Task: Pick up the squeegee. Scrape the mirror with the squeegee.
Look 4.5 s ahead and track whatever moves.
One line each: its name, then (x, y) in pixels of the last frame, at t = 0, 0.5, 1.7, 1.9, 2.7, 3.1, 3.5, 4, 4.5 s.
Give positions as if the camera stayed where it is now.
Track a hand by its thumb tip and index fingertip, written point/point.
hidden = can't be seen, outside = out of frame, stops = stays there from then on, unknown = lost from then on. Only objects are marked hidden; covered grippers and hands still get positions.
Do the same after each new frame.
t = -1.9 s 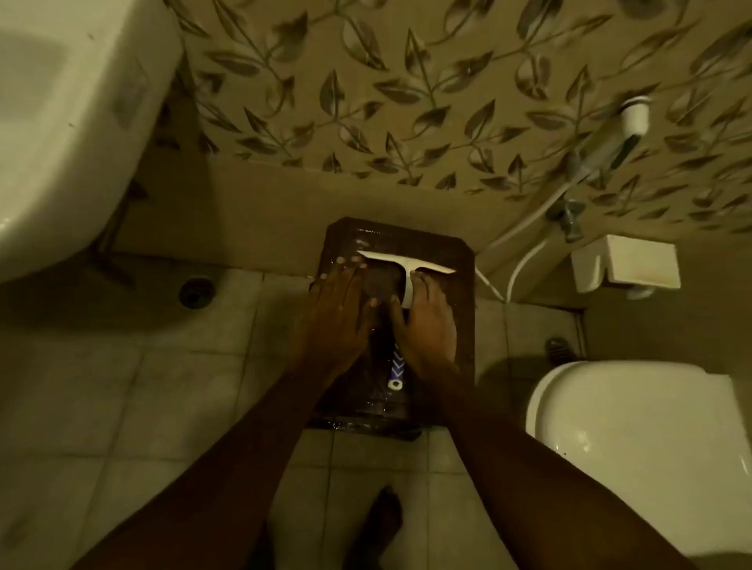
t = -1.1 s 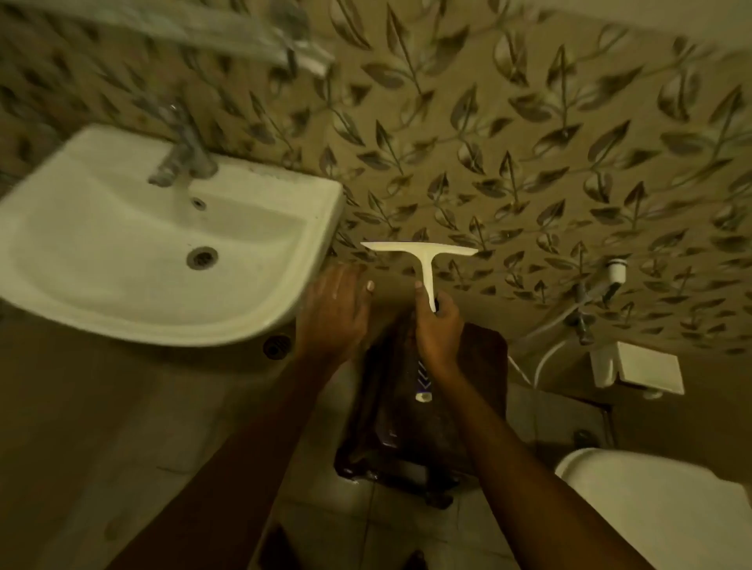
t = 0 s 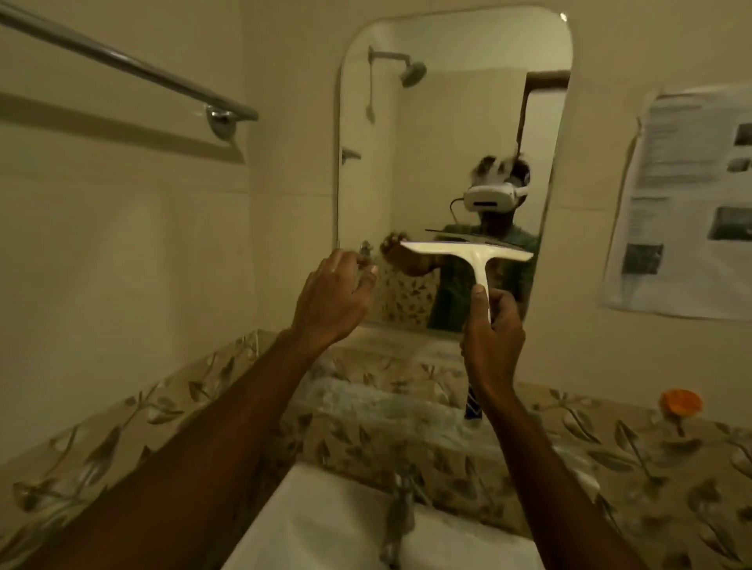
white squeegee with blue striped handle: (483, 297) (490, 159) (511, 58) (506, 124) (500, 140) (508, 132) (514, 46) (499, 167) (485, 252)
left hand: (373, 266)/(368, 262) (346, 146)/(336, 145) (329, 123)/(340, 149) (330, 124)/(340, 152) (330, 126)/(341, 153) (329, 127)/(341, 153) (328, 127)/(339, 153) (326, 132)/(339, 157) (328, 136)/(339, 164)
right hand: (481, 287)/(472, 295) (492, 142)/(490, 149) (500, 6)/(501, 48) (497, 83)/(492, 120) (488, 95)/(491, 135) (495, 91)/(498, 132) outside/(511, 34) (493, 126)/(491, 164) (485, 217)/(474, 247)

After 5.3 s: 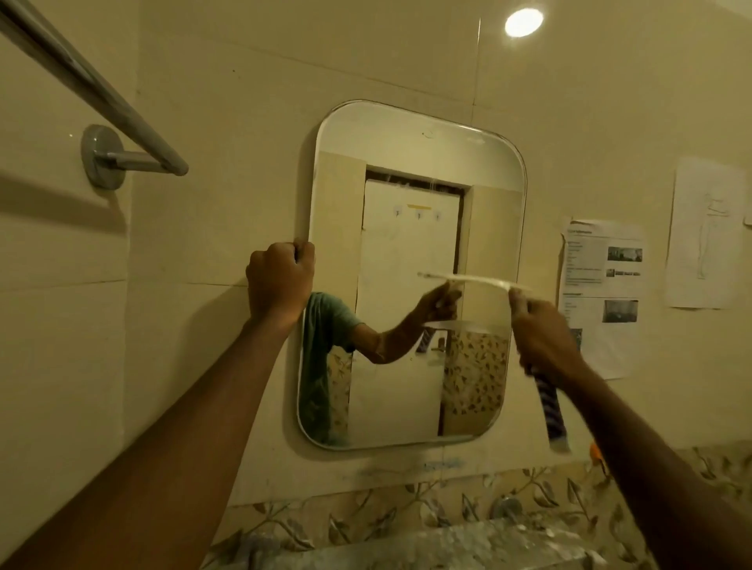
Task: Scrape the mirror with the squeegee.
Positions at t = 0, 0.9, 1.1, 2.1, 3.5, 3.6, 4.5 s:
white squeegee with blue striped handle: (529, 331) (518, 418) (521, 448) (526, 210) (475, 230) (471, 170) (419, 269)
left hand: (297, 237)/(301, 267) (295, 255)/(299, 285) (296, 254)/(297, 282) (301, 175)/(312, 204) (301, 175)/(307, 210) (301, 176)/(305, 214) (265, 158)/(311, 199)
right hand: (513, 289)/(502, 321) (504, 385)/(493, 419) (501, 410)/(496, 448) (515, 160)/(505, 200) (457, 185)/(450, 227) (459, 123)/(451, 162) (396, 231)/(396, 264)

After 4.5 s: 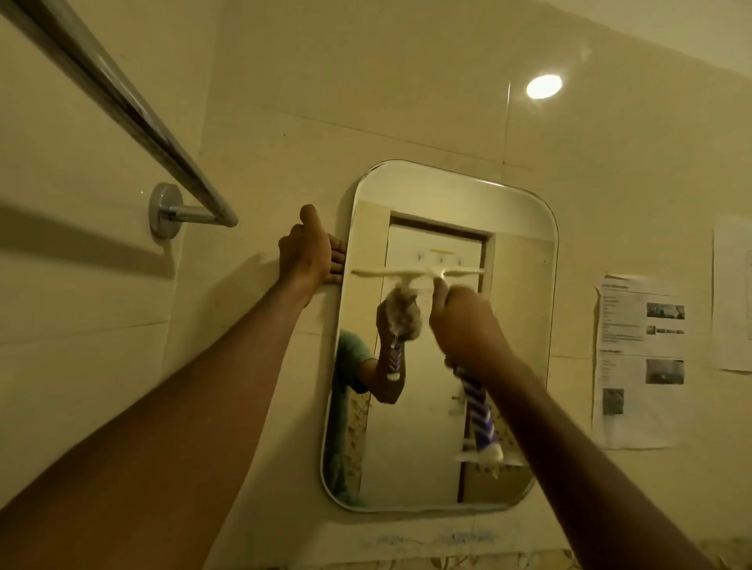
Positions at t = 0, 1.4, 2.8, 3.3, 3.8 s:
white squeegee with blue striped handle: (452, 323) (532, 305) (531, 264) (526, 299) (493, 303)
left hand: (307, 212)/(345, 250) (339, 219)/(334, 250) (333, 256)/(337, 292) (331, 258)/(338, 292) (330, 259)/(339, 298)
right hand: (430, 285)/(428, 317) (515, 257)/(508, 295) (518, 217)/(512, 252) (510, 247)/(502, 285) (477, 256)/(470, 292)

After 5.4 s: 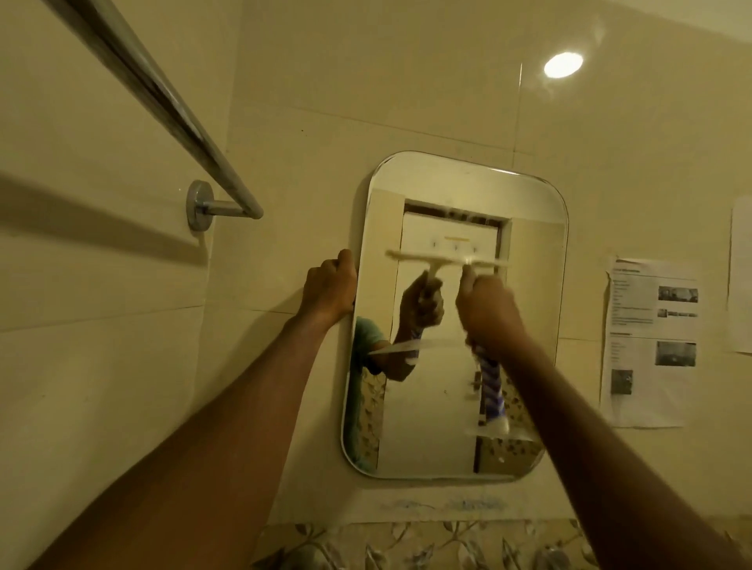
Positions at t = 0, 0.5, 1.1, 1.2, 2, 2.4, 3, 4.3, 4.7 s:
white squeegee with blue striped handle: (475, 308) (494, 343) (449, 340) (434, 382) (424, 502) (447, 442) (496, 401) (539, 397) (536, 501)
left hand: (346, 250)/(359, 278) (343, 289)/(352, 318) (325, 280)/(350, 310) (325, 278)/(352, 312) (339, 289)/(350, 313) (342, 296)/(353, 327) (343, 296)/(350, 325) (359, 254)/(363, 277) (349, 270)/(355, 283)
right hand: (463, 268)/(455, 300) (485, 301)/(473, 339) (439, 295)/(427, 328) (423, 347)/(412, 377) (410, 462)/(401, 490) (438, 415)/(423, 448) (488, 363)/(475, 399) (536, 361)/(518, 394) (525, 463)/(519, 507)

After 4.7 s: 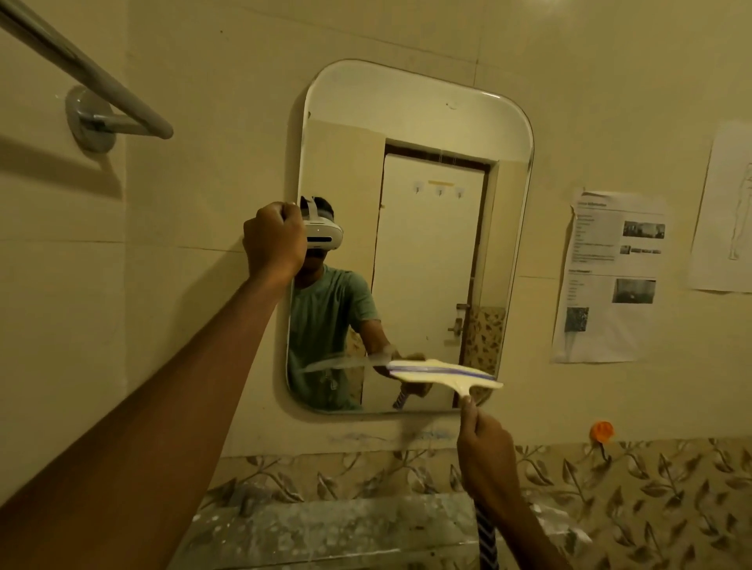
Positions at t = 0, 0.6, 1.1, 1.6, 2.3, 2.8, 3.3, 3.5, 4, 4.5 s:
white squeegee with blue striped handle: (474, 431) (479, 469) (435, 367) (407, 477) (379, 485) (429, 378) (450, 291) (414, 402) (428, 189) (472, 237)
left hand: (284, 202)/(295, 218) (285, 207)/(297, 224) (282, 203)/(295, 220) (282, 206)/(297, 225) (282, 208)/(297, 226) (281, 207)/(296, 227) (284, 206)/(295, 227) (283, 205)/(297, 225) (284, 202)/(296, 221) (275, 141)/(287, 171)
right hand: (466, 397)/(458, 437) (474, 436)/(461, 469) (431, 330)/(417, 367) (402, 444)/(391, 487) (372, 442)/(362, 483) (441, 349)/(410, 369) (459, 260)/(434, 281) (414, 377)/(397, 400) (427, 149)/(408, 183) (463, 215)/(459, 257)

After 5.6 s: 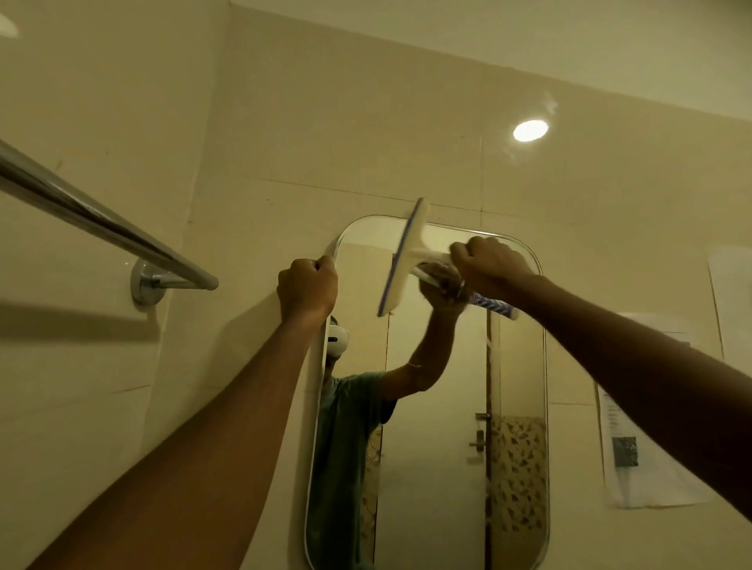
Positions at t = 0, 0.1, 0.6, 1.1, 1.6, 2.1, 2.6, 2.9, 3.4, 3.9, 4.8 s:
white squeegee with blue striped handle: (447, 264) (494, 274) (447, 265) (556, 307) (550, 349) (554, 338) (502, 278) (484, 407) (445, 384) (418, 304) (483, 345)
left hand: (318, 257)/(326, 289) (317, 259)/(326, 290) (319, 256)/(328, 289) (319, 259)/(326, 292) (322, 257)/(329, 290) (323, 257)/(327, 290) (321, 257)/(325, 292) (319, 259)/(321, 292) (307, 253)/(330, 278) (288, 251)/(336, 283) (312, 264)/(328, 288)
right hand: (454, 250)/(467, 265) (501, 260)/(511, 279) (455, 247)/(467, 269) (537, 276)/(544, 317) (536, 313)/(528, 346) (534, 301)/(526, 330) (487, 235)/(477, 260) (468, 363)/(456, 397) (431, 340)/(420, 370) (403, 265)/(398, 295) (462, 294)/(455, 332)

